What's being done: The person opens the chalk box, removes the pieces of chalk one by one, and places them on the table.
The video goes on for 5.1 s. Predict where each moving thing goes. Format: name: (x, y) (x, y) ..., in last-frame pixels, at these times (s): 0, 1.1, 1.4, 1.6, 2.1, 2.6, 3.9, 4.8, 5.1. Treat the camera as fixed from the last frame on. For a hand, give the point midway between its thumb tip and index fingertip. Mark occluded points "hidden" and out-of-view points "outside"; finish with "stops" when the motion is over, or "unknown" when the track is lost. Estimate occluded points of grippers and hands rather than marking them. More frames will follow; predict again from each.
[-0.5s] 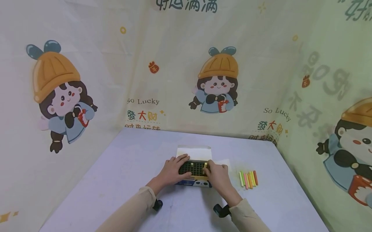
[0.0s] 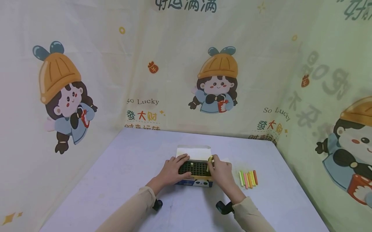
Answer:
pale yellow chalk stick: (212, 161) (233, 164) (236, 169) (238, 173) (238, 179) stops
right hand: (210, 163) (233, 165) (237, 171) (239, 175) (240, 176) (241, 171) (191, 166) stops

